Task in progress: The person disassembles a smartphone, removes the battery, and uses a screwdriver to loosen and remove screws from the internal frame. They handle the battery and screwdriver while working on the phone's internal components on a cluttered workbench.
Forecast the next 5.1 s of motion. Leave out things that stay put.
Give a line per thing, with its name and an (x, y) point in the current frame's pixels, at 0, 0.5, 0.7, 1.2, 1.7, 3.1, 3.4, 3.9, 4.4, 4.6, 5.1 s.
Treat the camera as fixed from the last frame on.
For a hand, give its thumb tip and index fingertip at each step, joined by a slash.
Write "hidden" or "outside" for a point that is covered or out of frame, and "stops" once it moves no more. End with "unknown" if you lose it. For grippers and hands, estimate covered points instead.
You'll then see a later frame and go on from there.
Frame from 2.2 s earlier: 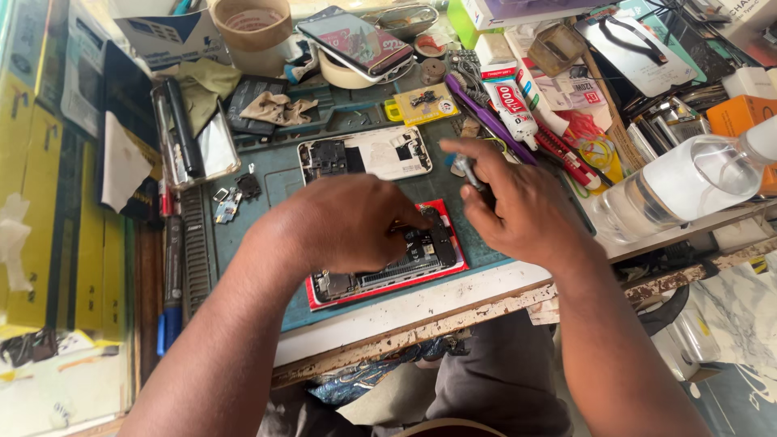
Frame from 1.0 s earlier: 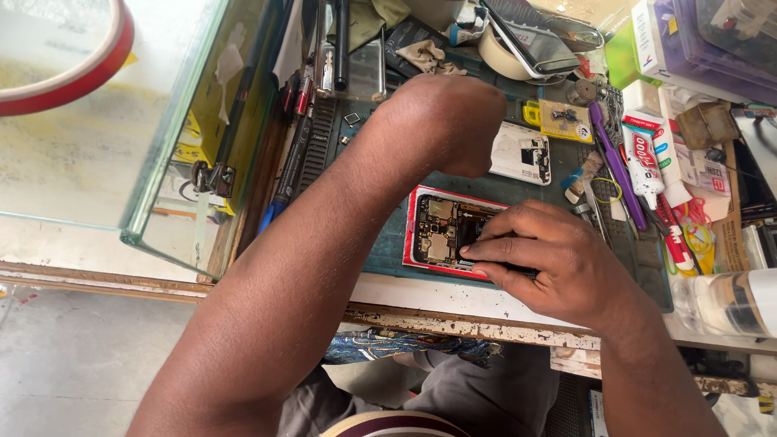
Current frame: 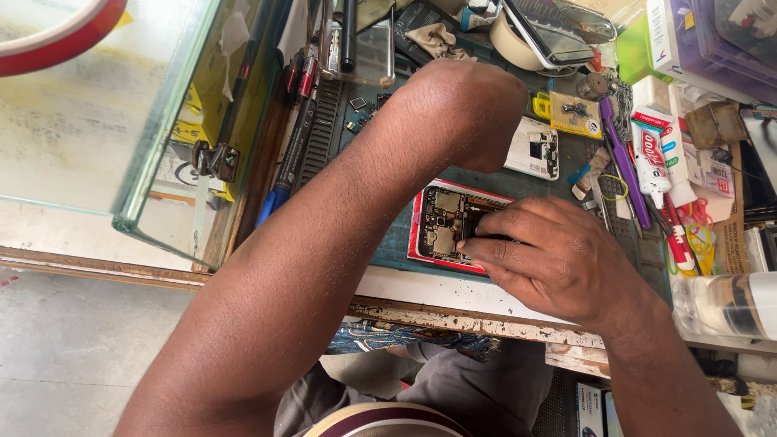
left hand: (473, 143)/(482, 129) (472, 139)/(480, 130) (471, 136)/(482, 127) (468, 137)/(475, 130) (469, 140)/(477, 130) (444, 208)/(448, 149) (451, 209)/(455, 155) (453, 200)/(460, 154) (458, 192)/(463, 150) (458, 195)/(461, 153) (453, 202)/(458, 154)
right hand: (477, 268)/(468, 250) (481, 270)/(467, 248) (484, 271)/(470, 251) (482, 270)/(472, 251) (488, 268)/(466, 251) (487, 258)/(487, 224) (491, 240)/(485, 221) (488, 235)/(480, 218) (489, 232)/(484, 218) (485, 234)/(484, 219) (489, 229)/(480, 216)

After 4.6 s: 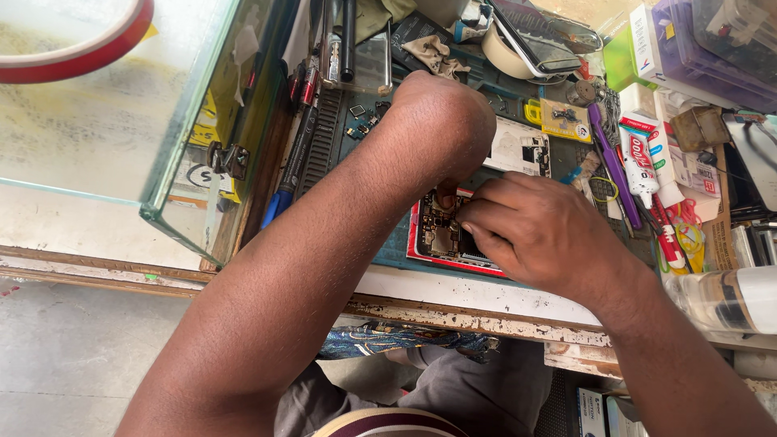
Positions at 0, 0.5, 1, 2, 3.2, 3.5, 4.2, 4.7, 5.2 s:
black motherboard cover plate: hidden hidden hidden (461, 123) (507, 93) (524, 79) (531, 92) (517, 114) (448, 229)
left hand: (448, 199)/(450, 160) (444, 205)/(447, 160) (449, 206)/(452, 157) (435, 132)/(424, 102) (500, 82)/(491, 64) (512, 69)/(502, 64) (521, 81)/(525, 68) (507, 107)/(522, 91) (408, 220)/(393, 210)
right hand: (475, 235)/(473, 221) (478, 230)/(469, 218) (527, 213)/(516, 196) (466, 157)/(479, 111) (541, 88)/(538, 64) (554, 96)/(560, 41) (568, 99)/(519, 78) (536, 138)/(512, 100) (455, 257)/(457, 190)

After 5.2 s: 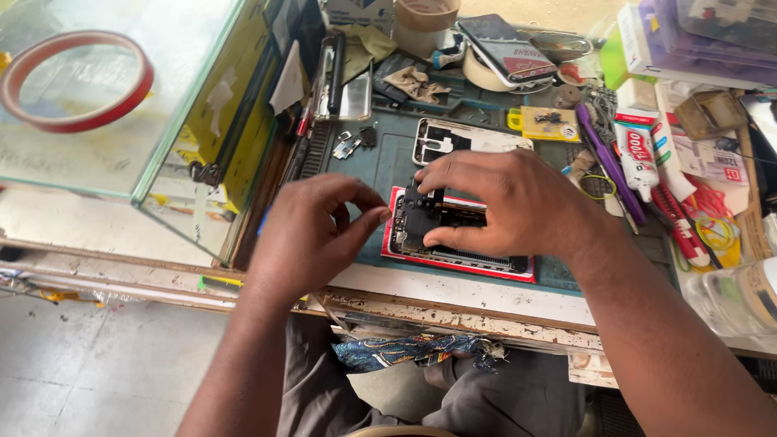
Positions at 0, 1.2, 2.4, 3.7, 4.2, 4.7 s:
black motherboard cover plate: (421, 220) (405, 231) (406, 225) stops
left hand: (385, 214)/(374, 207) (392, 242)/(382, 219) (395, 244)/(380, 217) (399, 245)/(399, 207) stops
right hand: (430, 244)/(427, 187) (415, 262)/(412, 222) (421, 253)/(422, 215) (440, 204)/(435, 203) (442, 214)/(432, 213) (445, 207)/(432, 203)

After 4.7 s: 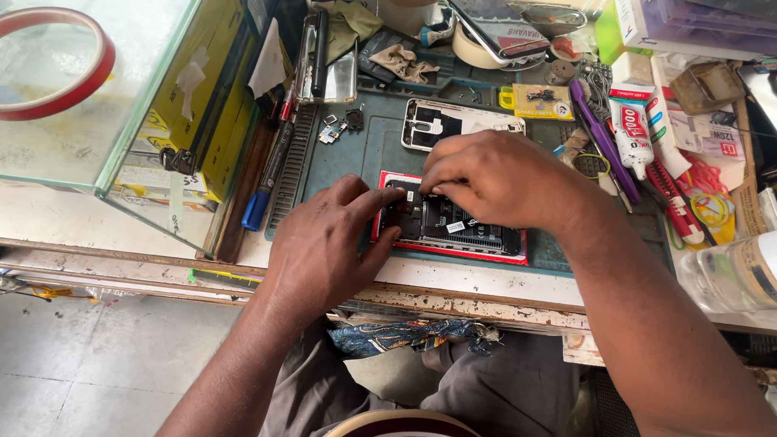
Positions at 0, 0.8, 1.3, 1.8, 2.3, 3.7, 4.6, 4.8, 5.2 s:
silver precision screwdriver: hidden (575, 218) (577, 179) (545, 108) (517, 126) (541, 80) (454, 117) (448, 128) (444, 134)
right hand: (442, 193)/(428, 190) (554, 192)/(579, 184) (566, 157)/(566, 148) (536, 121)/(526, 102) (513, 142)/(497, 125) (524, 91)/(540, 76) (454, 124)/(461, 74) (447, 135)/(448, 78) (446, 140)/(444, 88)

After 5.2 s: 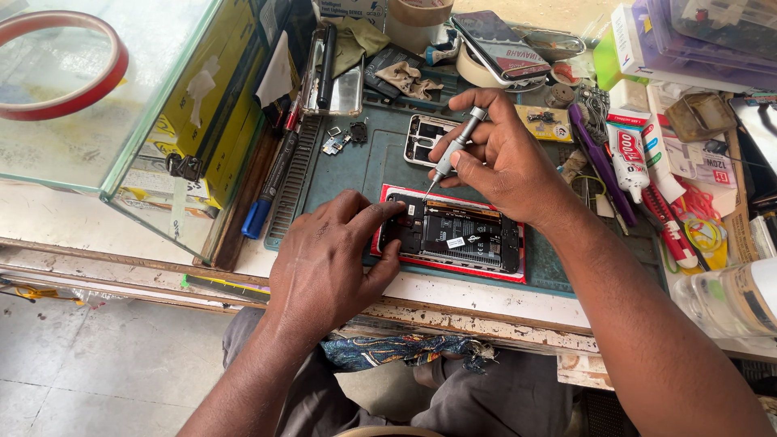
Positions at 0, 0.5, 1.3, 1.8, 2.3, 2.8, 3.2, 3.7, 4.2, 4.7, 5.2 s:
silver precision screwdriver: (454, 148) (454, 149) (454, 151) (452, 151) (437, 154) (437, 148) (442, 145) (441, 147) (440, 151) (442, 155) (436, 162)
left hand: (394, 247)/(393, 206) (393, 246)/(392, 206) (393, 246)/(392, 206) (395, 247)/(394, 206) (397, 248)/(410, 207) (395, 251)/(413, 198) stops
right hand: (455, 154)/(455, 103) (456, 154)/(456, 106) (457, 154)/(457, 107) (452, 163)/(453, 106) (430, 178)/(429, 144) (430, 172)/(429, 135) (436, 165)/(439, 121) (435, 166)/(442, 94) (437, 168)/(442, 99) (440, 172)/(444, 104) (435, 186)/(428, 123)

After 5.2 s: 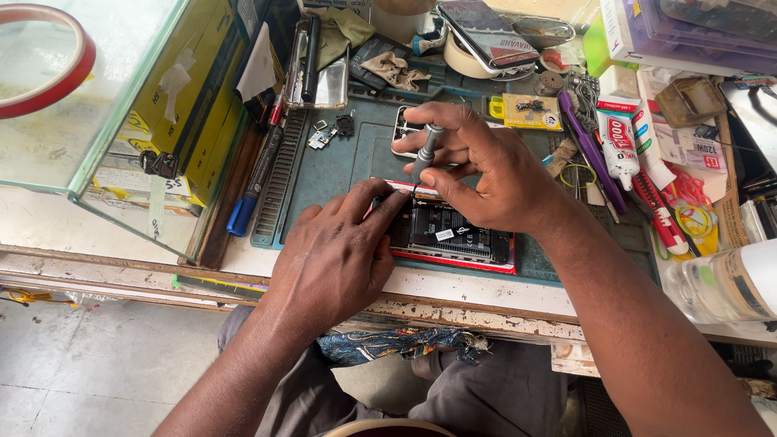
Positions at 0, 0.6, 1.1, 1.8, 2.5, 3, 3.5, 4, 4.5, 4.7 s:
silver precision screwdriver: (425, 154) (430, 152) (429, 148) (429, 145) (431, 151) (432, 148) (554, 59) (531, 82) stops
left hand: (384, 245)/(399, 194) (381, 245)/(399, 192) (382, 247)/(400, 189) (383, 242)/(400, 192) (382, 244)/(401, 193) (385, 244)/(392, 210) stops
right hand: (425, 178)/(415, 113) (414, 165)/(410, 102) (421, 167)/(417, 107) (428, 170)/(418, 97) (419, 170)/(413, 107) (420, 172)/(416, 108) (541, 68)/(613, 12) (512, 90)/(553, 40) (506, 103)/(539, 44) (508, 95)/(544, 37)

